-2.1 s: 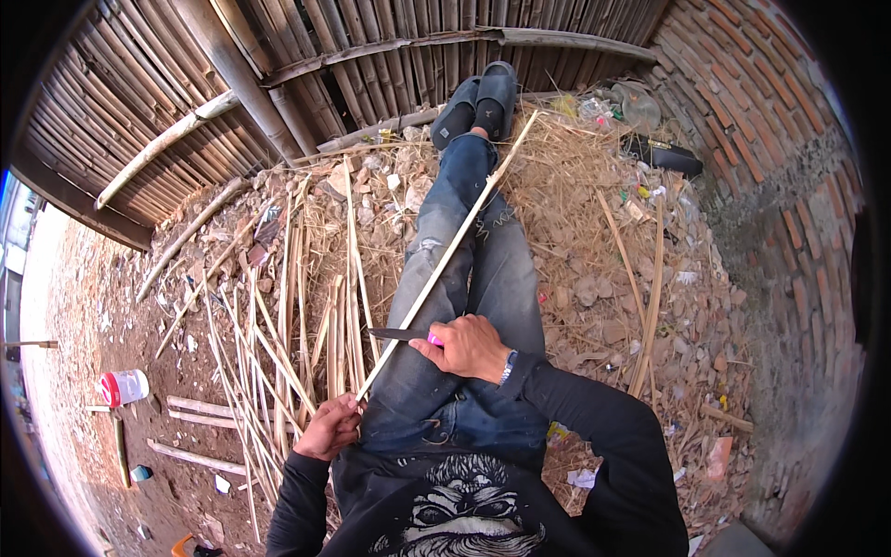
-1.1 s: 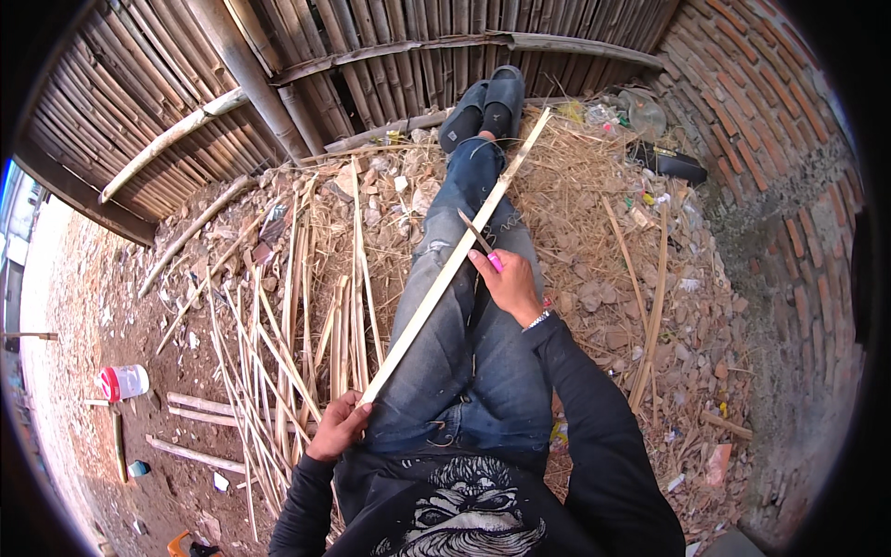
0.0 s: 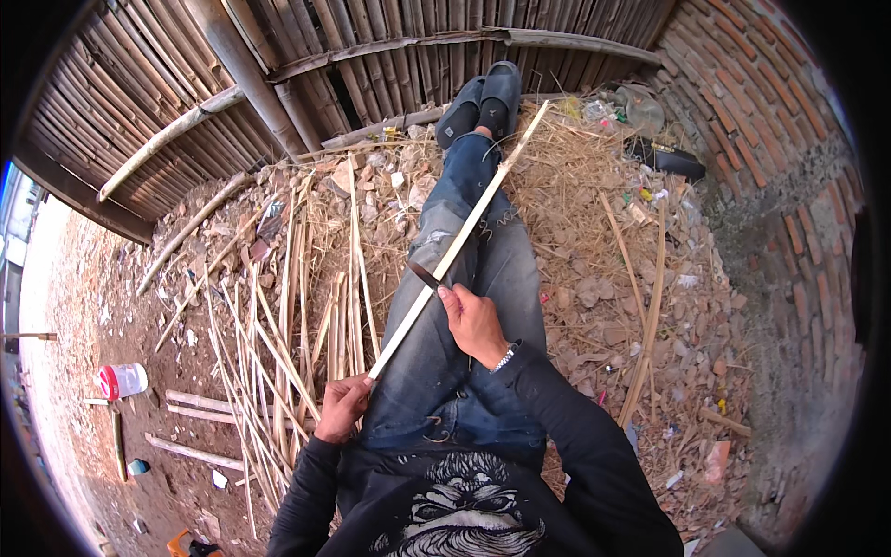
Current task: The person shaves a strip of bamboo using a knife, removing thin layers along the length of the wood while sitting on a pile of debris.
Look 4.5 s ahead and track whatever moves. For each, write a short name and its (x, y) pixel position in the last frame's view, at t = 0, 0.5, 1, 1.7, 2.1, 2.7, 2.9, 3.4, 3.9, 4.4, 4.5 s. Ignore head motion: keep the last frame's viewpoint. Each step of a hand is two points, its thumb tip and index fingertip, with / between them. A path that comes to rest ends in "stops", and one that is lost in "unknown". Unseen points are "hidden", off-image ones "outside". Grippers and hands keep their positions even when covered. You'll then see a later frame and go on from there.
long pale bamboo strip: (458, 242) (473, 224) (451, 250) (456, 243) (457, 240) (459, 230) (470, 216) (472, 216) (466, 231) (479, 203) (479, 203)
knife with pink handle: (437, 285) (425, 322) (479, 216) (491, 206) (490, 207) (449, 259) (440, 290) (425, 321) (431, 311) (470, 316) (465, 319)
left hand: (368, 379)/(379, 383) (394, 350)/(404, 342) (363, 394)/(351, 381) (367, 389)/(353, 374) (369, 387)/(355, 371) (379, 376)/(364, 362) (397, 349)/(380, 332) (412, 331)/(396, 319) (398, 347)/(385, 333) (423, 311)/(408, 298) (423, 311)/(408, 299)
right hand: (443, 290)/(454, 305) (430, 321)/(445, 338) (482, 217)/(491, 236) (493, 207)/(497, 224) (492, 207)/(494, 223) (457, 261)/(468, 279) (446, 293)/(458, 308) (432, 321)/(446, 337) (442, 312)/(447, 335) (470, 322)/(485, 334) (466, 325)/(484, 340)

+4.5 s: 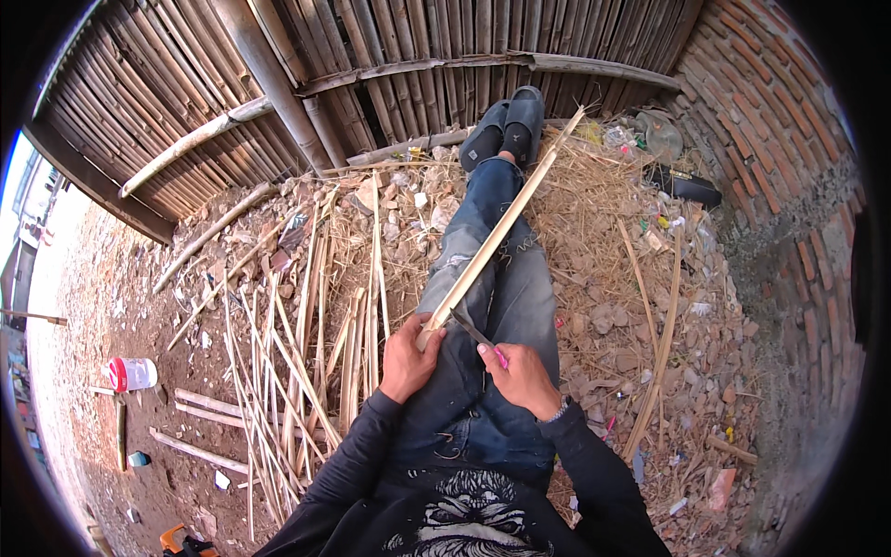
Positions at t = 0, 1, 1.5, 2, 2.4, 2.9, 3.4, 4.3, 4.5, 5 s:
long pale bamboo strip: (501, 228) (486, 229) (483, 244) (475, 265) (466, 275) stops
knife with pink handle: (483, 341) (470, 335) (463, 356) (482, 340) (505, 304) (494, 309) (532, 256) (551, 241) (527, 254) (537, 247)
left hand: (442, 331)/(428, 319) (417, 351)/(409, 338) (408, 376)/(400, 362) (382, 408)/(376, 394) (370, 424)/(363, 411) (367, 423)/(359, 410) (360, 421)/(354, 407) (359, 418)/(353, 404) stops
right hand: (483, 346)/(500, 362) (472, 338)/(494, 350) (466, 359)/(491, 370) (482, 343)/(506, 354) (503, 312)/(525, 328) (501, 307)/(522, 321) (531, 262)/(546, 283) (541, 252)/(554, 269) (528, 255)/(541, 276) (533, 250)/(544, 276)

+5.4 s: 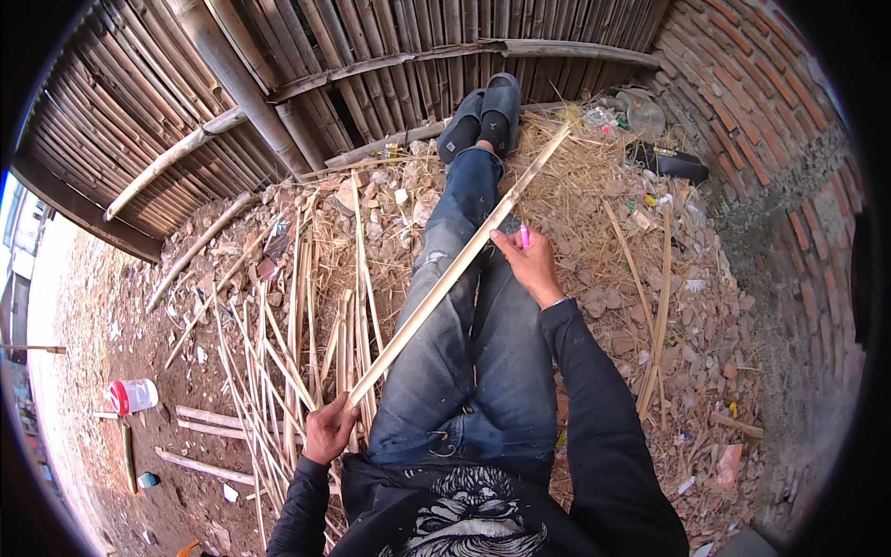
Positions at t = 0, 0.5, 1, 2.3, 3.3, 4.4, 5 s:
knife with pink handle: (523, 227) (502, 236) (489, 250) (514, 252) (517, 250) (501, 264) (496, 268)
left hand: (353, 412)/(343, 397) (353, 406)/(356, 396) (358, 403)/(363, 391) (336, 408)/(327, 389) (339, 407)/(330, 388) (345, 406)/(335, 388) (359, 394)/(347, 378)
right hand: (491, 234)/(512, 253) (488, 246)/(504, 253) (494, 253)/(504, 261) (514, 254)/(526, 271) (520, 245)/(531, 265) (504, 262)/(516, 284) (496, 274)/(508, 295)

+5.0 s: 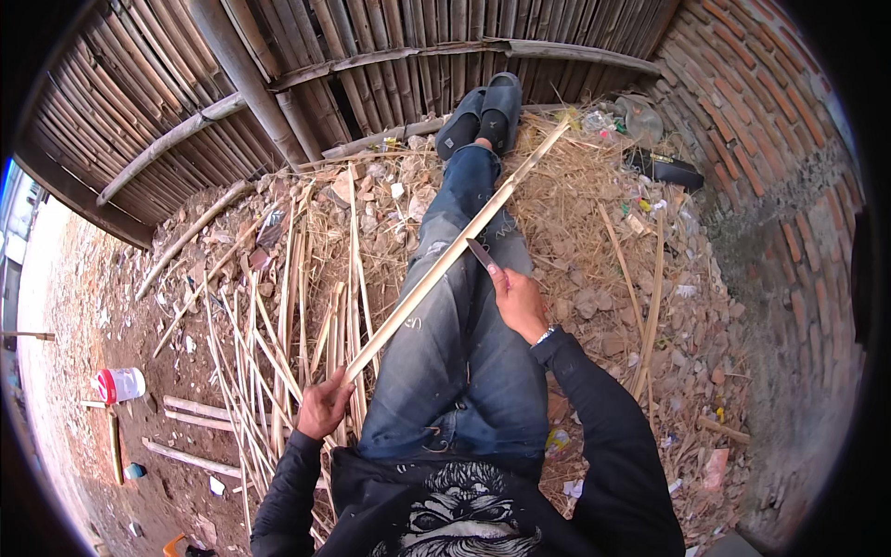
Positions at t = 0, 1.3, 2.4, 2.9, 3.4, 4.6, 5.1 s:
long pale bamboo strip: (455, 251) (474, 228) (479, 224) (478, 226) (482, 224) (476, 228) (487, 220)
knife with pink handle: (490, 265) (469, 297) (482, 284) (479, 286) (462, 312) (438, 336) (472, 268)
left hand: (349, 389)/(338, 372) (385, 360)/(372, 341) (404, 342)/(391, 330) (407, 339)/(391, 329) (403, 336)/(388, 325) (380, 354)/(392, 364) (379, 355)/(376, 330)
right hand: (490, 270)/(501, 292) (477, 290)/(491, 309) (476, 294)/(489, 316) (474, 295)/(488, 314) (464, 312)/(478, 331) (446, 334)/(461, 354) (449, 277)/(470, 282)

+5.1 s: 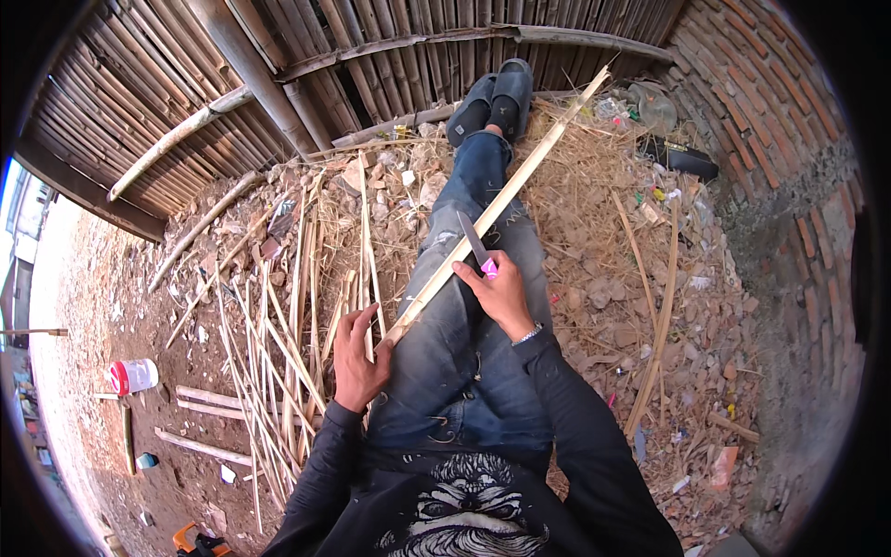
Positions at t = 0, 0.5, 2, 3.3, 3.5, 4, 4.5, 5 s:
long pale bamboo strip: (497, 206) (496, 199) (491, 229) (488, 225) (469, 240) (459, 227) (475, 274) (461, 266)
knife with pink handle: (482, 255) (479, 242) (431, 315) (441, 306) (452, 299) (412, 326) (538, 201) (532, 198)
left hand: (387, 343)/(385, 318) (428, 303)/(418, 298) (421, 320)/(409, 328) (406, 355)/(400, 359) (384, 375)/(374, 385) (391, 382)/(381, 395) (382, 414)/(371, 423) (368, 416)/(357, 425)
right hand: (458, 264)/(480, 270) (448, 256)/(471, 248) (433, 320)/(456, 331) (441, 313)/(470, 315) (446, 308)/(475, 305) (420, 330)/(450, 323) (530, 206)/(549, 217) (514, 213)/(537, 222)

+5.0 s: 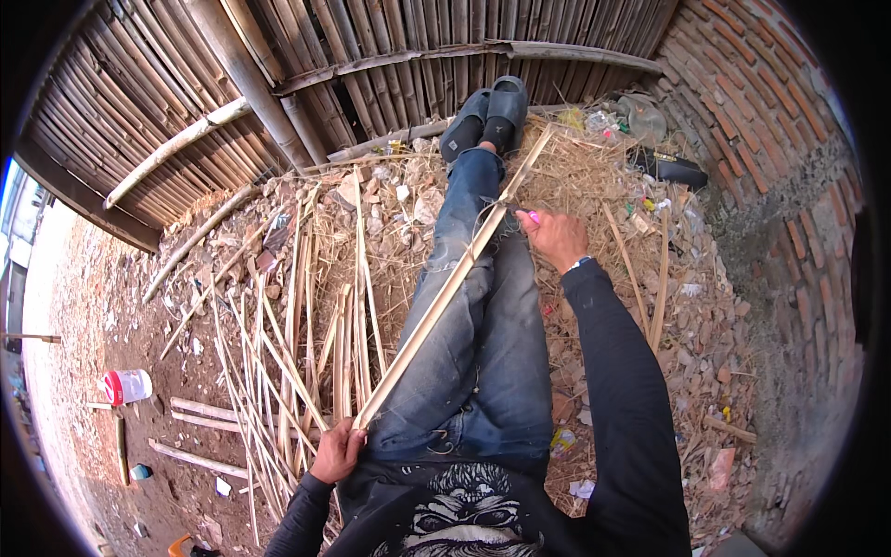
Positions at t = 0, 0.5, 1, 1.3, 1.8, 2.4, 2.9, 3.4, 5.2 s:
long pale bamboo strip: (455, 278) (398, 288) (428, 272) (436, 281) (445, 302) (455, 289) (456, 284) (453, 280) (486, 230)
knife with pink handle: (523, 212) (561, 188) (484, 194) (454, 210) (489, 177) (648, 178) (510, 239) (495, 244) (466, 295)
left hand: (366, 427)/(355, 436) (338, 437)/(332, 446) (339, 443)/(328, 448) (336, 444)/(326, 446) (323, 445)/(314, 437) (329, 436)/(321, 430) (336, 426)/(327, 424) (347, 423)/(339, 425) (415, 352)/(400, 360)
right hand: (506, 226)/(528, 234) (551, 177)/(564, 202) (487, 231)/(492, 196) (467, 235)/(468, 215) (474, 210)/(489, 205) (631, 172)/(629, 185) (518, 244)/(520, 254) (502, 250)/(508, 266) (478, 292)/(486, 312)

